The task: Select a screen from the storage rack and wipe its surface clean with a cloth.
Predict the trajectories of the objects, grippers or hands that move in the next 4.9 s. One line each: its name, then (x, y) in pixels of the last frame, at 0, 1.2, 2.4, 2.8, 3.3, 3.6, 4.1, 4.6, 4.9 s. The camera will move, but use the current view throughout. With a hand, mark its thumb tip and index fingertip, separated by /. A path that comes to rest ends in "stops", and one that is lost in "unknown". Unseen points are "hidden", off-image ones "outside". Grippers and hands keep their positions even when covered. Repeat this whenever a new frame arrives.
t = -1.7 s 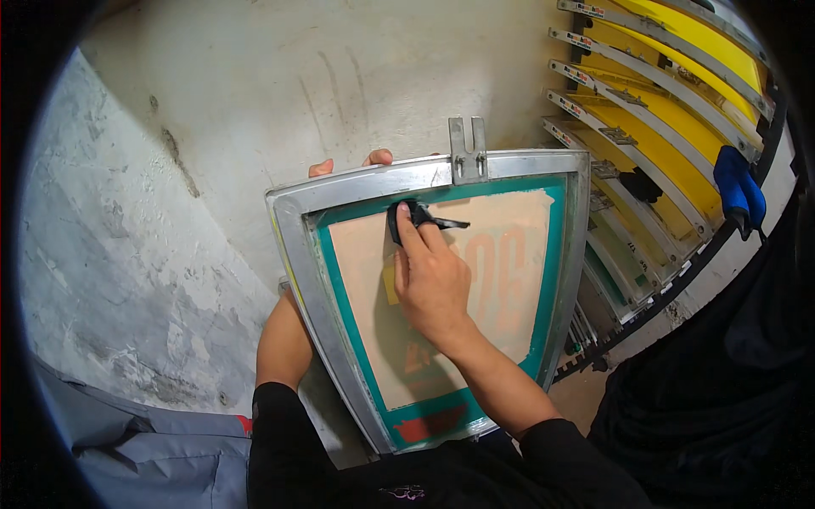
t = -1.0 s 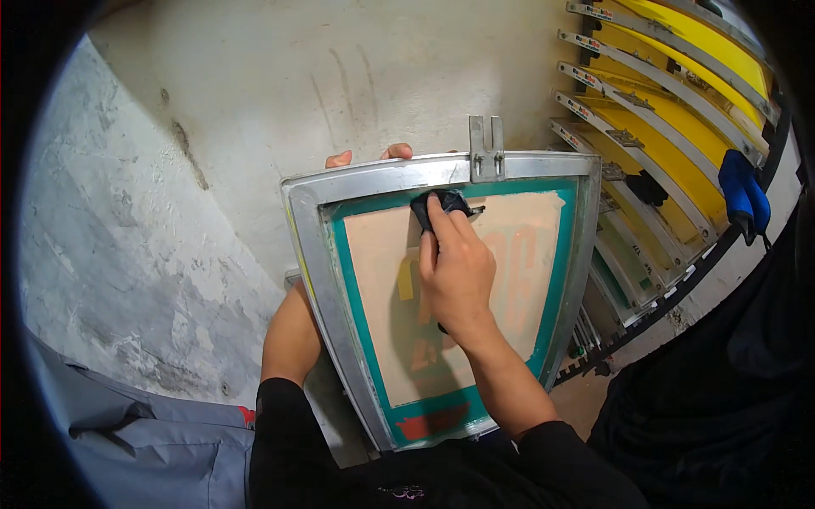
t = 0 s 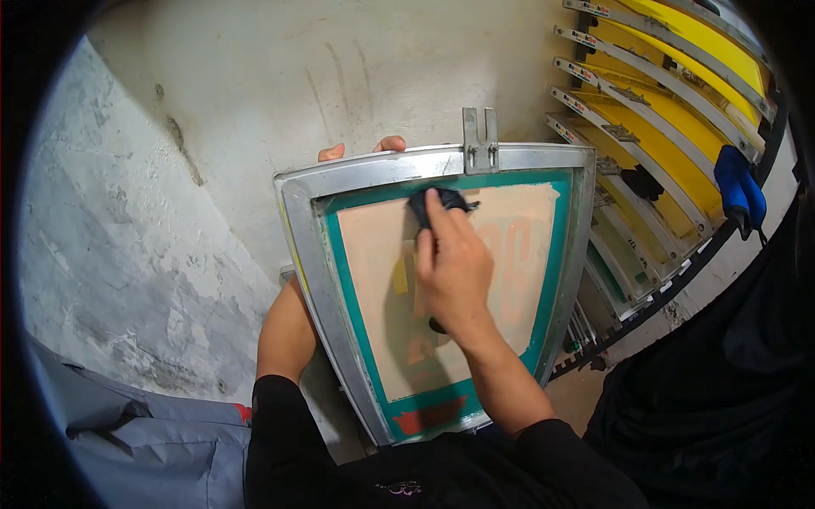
black wiping cloth: (438, 204) (417, 207) (441, 202) (407, 209) (388, 211) (408, 208) (399, 208) (393, 214) (395, 219)
right hand: (424, 232)/(430, 193) (410, 240)/(411, 199) (426, 232)/(430, 192) (402, 239)/(403, 197) (382, 245)/(381, 201) (395, 242)/(396, 197) (388, 244)/(388, 200) (382, 248)/(382, 205) (391, 256)/(389, 208)

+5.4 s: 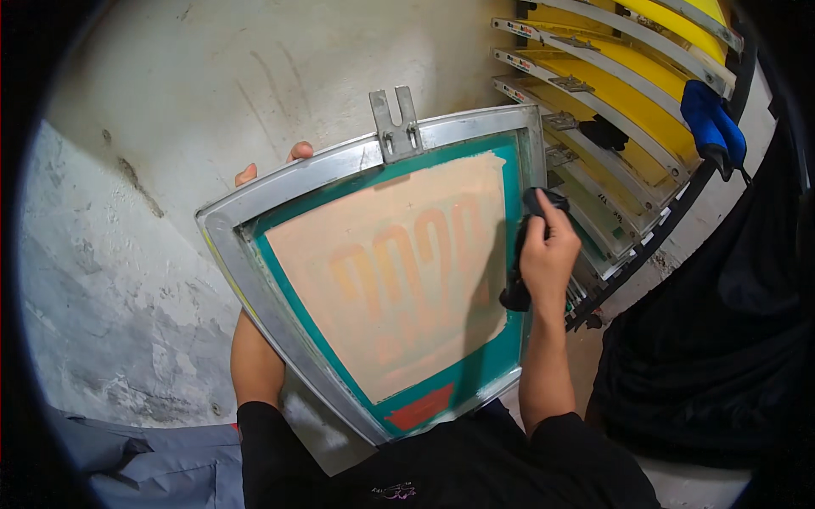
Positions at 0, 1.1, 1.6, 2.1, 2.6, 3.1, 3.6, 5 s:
aluminium printing screen with green border and 2026 stencil: (395, 267) (399, 269) (389, 277) (392, 268) (395, 273) (386, 281) (384, 278) (378, 275)
black wiping cloth: (531, 235) (531, 284) (518, 268) (520, 268) (523, 269) (455, 201) (303, 252) (500, 245)
left hand: (244, 165)/(294, 152) (192, 236)/(219, 186) (236, 234)/(245, 199) (246, 228)/(253, 191) (250, 229)/(255, 189) (255, 231)/(260, 184) (257, 229)/(264, 182) (232, 240)/(246, 225)
right hand: (540, 216)/(540, 194) (527, 198)/(511, 224) (510, 189)/(503, 210) (511, 188)/(504, 208) (515, 190)/(509, 206) (437, 213)/(436, 180) (327, 272)/(294, 258) (499, 186)/(500, 189)

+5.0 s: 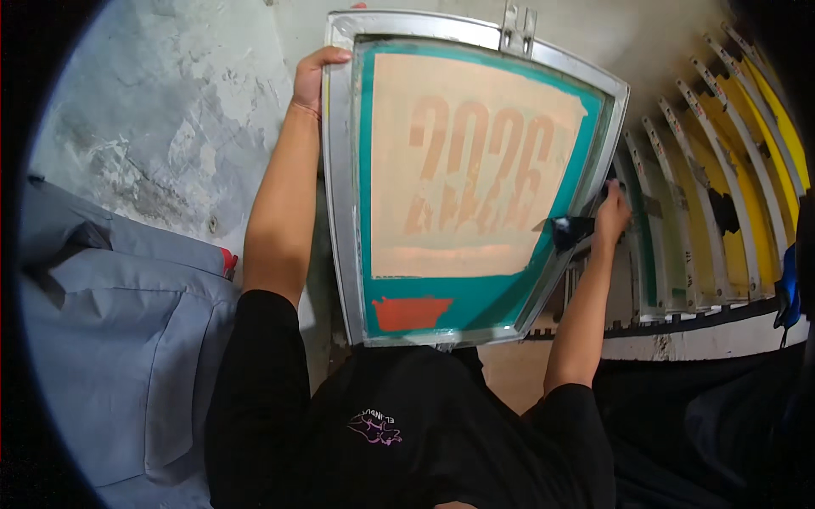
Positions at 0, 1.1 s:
black wiping cloth: (579, 227) (547, 274)
left hand: (341, 56)/(364, 51) (317, 60)/(342, 33)
right hand: (615, 179)/(608, 181) (574, 237)/(580, 248)

